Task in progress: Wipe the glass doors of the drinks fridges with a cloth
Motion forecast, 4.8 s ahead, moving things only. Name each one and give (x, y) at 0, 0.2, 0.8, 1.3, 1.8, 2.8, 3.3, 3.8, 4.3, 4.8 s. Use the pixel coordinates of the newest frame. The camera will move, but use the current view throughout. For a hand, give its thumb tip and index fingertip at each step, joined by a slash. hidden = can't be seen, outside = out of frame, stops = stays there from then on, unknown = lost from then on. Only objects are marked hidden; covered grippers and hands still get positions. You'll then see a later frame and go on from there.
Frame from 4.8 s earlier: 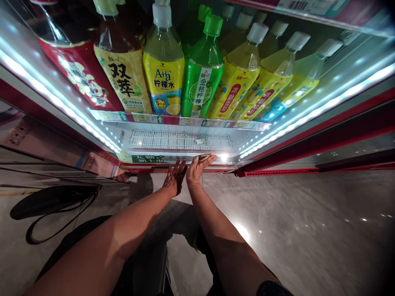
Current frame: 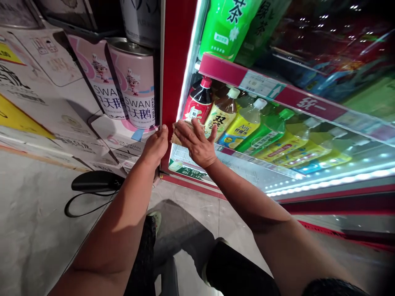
beige cleaning cloth: (181, 134) (190, 158) (229, 170) (268, 185) (260, 166) (187, 142) (190, 125) (172, 113) (174, 111) (178, 110)
right hand: (186, 144)/(173, 132) (194, 161)/(182, 154) (232, 176)/(228, 166) (259, 183)/(278, 187) (239, 158)/(262, 155) (191, 147)/(176, 138) (196, 128)/(179, 114) (182, 115)/(161, 103) (181, 111)/(164, 104) (184, 112)/(165, 100)

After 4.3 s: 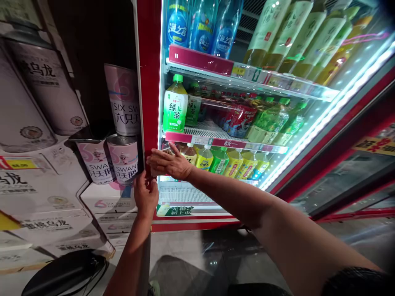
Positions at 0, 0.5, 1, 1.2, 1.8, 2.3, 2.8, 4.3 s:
beige cleaning cloth: (155, 167) (158, 166) (157, 105) (150, 94) (176, 125) (208, 152) (232, 144) (176, 160)
left hand: (153, 180)/(146, 170) (151, 179)/(145, 170) (153, 180)/(145, 172) (153, 180)/(143, 172) (155, 180)/(142, 172) (157, 179)/(141, 172) (157, 180)/(144, 169) (158, 179)/(162, 174)
right hand: (160, 166)/(147, 165) (162, 166)/(148, 163) (165, 111)/(144, 92) (161, 106)/(138, 83) (179, 134)/(164, 121) (212, 156)/(200, 149) (231, 149)/(227, 137) (170, 169)/(167, 170)

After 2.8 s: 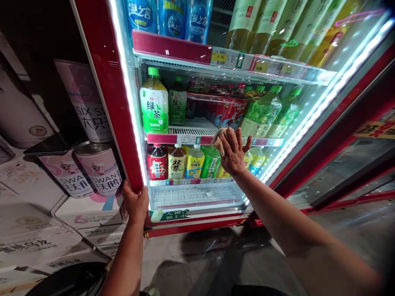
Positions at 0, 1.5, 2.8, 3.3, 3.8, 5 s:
beige cleaning cloth: (222, 141) (161, 165) (232, 109) (224, 146) (191, 155) (209, 187)
left hand: (145, 186)/(130, 176) (139, 189)/(146, 182) (153, 135)/(131, 105) (163, 137)/(131, 109) (155, 135)/(132, 112) (156, 136)/(132, 113)
right hand: (221, 148)/(216, 135) (155, 175)/(153, 176) (231, 121)/(228, 105) (225, 155)/(216, 144) (192, 167)/(179, 161) (211, 191)/(201, 190)

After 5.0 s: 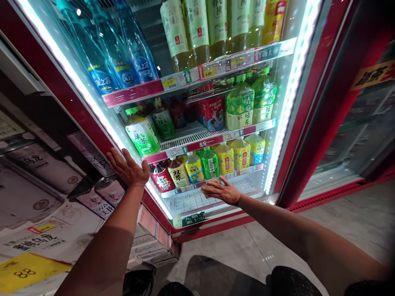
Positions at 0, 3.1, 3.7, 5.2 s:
beige cleaning cloth: (210, 188) (247, 181) (204, 162) (35, 46)
left hand: (146, 160)/(123, 149) (148, 158)/(123, 149) (147, 161)/(125, 149) (143, 188)/(138, 168)
right hand: (213, 192)/(203, 192) (235, 180)/(246, 173) (198, 172)/(201, 159) (21, 50)/(19, 38)

